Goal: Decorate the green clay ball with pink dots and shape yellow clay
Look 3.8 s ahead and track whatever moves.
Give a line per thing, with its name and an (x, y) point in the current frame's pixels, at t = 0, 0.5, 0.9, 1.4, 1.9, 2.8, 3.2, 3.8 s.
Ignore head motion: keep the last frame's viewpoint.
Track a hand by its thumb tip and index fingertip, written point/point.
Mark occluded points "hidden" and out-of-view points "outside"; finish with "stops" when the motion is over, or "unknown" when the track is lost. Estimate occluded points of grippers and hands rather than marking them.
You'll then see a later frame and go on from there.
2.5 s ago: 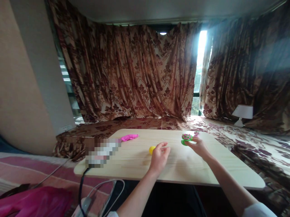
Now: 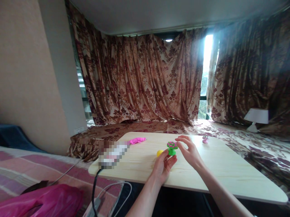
right hand: (178, 143)/(176, 141) (176, 144)/(174, 143) (175, 141)/(174, 142) (175, 142)/(174, 142) (175, 142)/(172, 142) (178, 151)/(177, 151) (177, 150)/(177, 157) (177, 152)/(180, 158)

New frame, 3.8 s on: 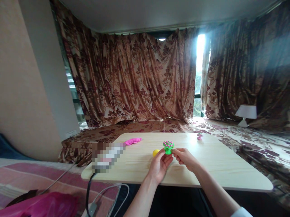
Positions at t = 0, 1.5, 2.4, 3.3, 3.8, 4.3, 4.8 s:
green clay mushroom with pink dots: (168, 148) hidden (212, 139) stops
yellow clay lump: (156, 153) (156, 153) (156, 153) (156, 153) (156, 153) (158, 152) (170, 154)
left hand: (165, 151)/(166, 149) (166, 151)/(167, 148) (167, 152)/(168, 149) (167, 152)/(169, 149) (167, 152)/(168, 148) (161, 156)/(160, 147) (174, 159)/(172, 148)

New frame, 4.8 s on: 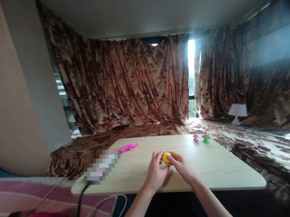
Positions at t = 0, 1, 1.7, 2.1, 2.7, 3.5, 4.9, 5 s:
yellow clay lump: (166, 158) hidden hidden (163, 184) (161, 180) (159, 176) (157, 168) (157, 168)
left hand: (170, 164)/(167, 152) (154, 169)/(151, 161) stops
right hand: (169, 155)/(163, 154) (158, 169)/(161, 158) (156, 158)/(159, 152) (161, 182)/(158, 168) (159, 181)/(155, 169) (159, 178)/(156, 166) (155, 169)/(155, 159) (155, 159)/(157, 152)

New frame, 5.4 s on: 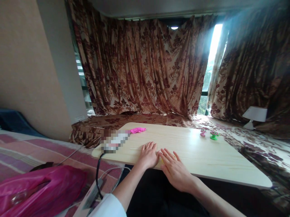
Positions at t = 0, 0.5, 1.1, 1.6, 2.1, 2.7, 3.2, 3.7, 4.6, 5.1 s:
yellow clay lump: (164, 149) (165, 149) (166, 148) (165, 149) (168, 155) (167, 156) (168, 161) (169, 160) (170, 160) hidden
left hand: (160, 150)/(157, 144) (160, 150)/(157, 144) (162, 145)/(165, 138) (161, 139)/(159, 136) (163, 149)/(165, 149) (154, 150)/(154, 146) stops
right hand: (162, 163)/(159, 152) (162, 150)/(161, 143) (164, 149)/(163, 139) (159, 152)/(163, 138) (166, 168)/(166, 147) (166, 162)/(166, 149) (168, 168)/(165, 153) (163, 143)/(164, 139) (169, 171)/(166, 155) (163, 149)/(164, 142)

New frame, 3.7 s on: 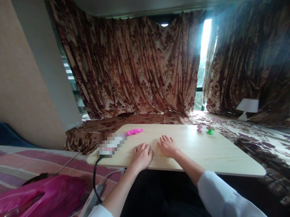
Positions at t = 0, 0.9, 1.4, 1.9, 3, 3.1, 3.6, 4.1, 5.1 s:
yellow clay lump: (166, 161) (167, 160) hidden hidden (164, 154) (162, 148) (163, 146) (164, 144) (162, 143)
right hand: (160, 143)/(161, 139) (166, 171)/(163, 156) (160, 149)/(161, 142) (158, 139)/(161, 137) (163, 159)/(163, 147) (160, 148)/(163, 140) (159, 144)/(160, 143) (162, 146)/(160, 144) (164, 148)/(158, 138)

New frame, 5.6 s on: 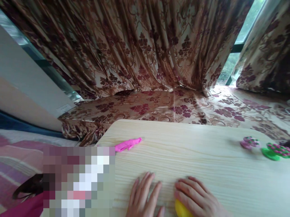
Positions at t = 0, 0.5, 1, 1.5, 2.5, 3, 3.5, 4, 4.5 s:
yellow clay lump: (182, 209) outside outside outside outside outside hidden hidden hidden
right hand: (185, 216)/(171, 194) outside/(218, 214) outside outside outside outside outside/(207, 214) outside/(207, 207) outside

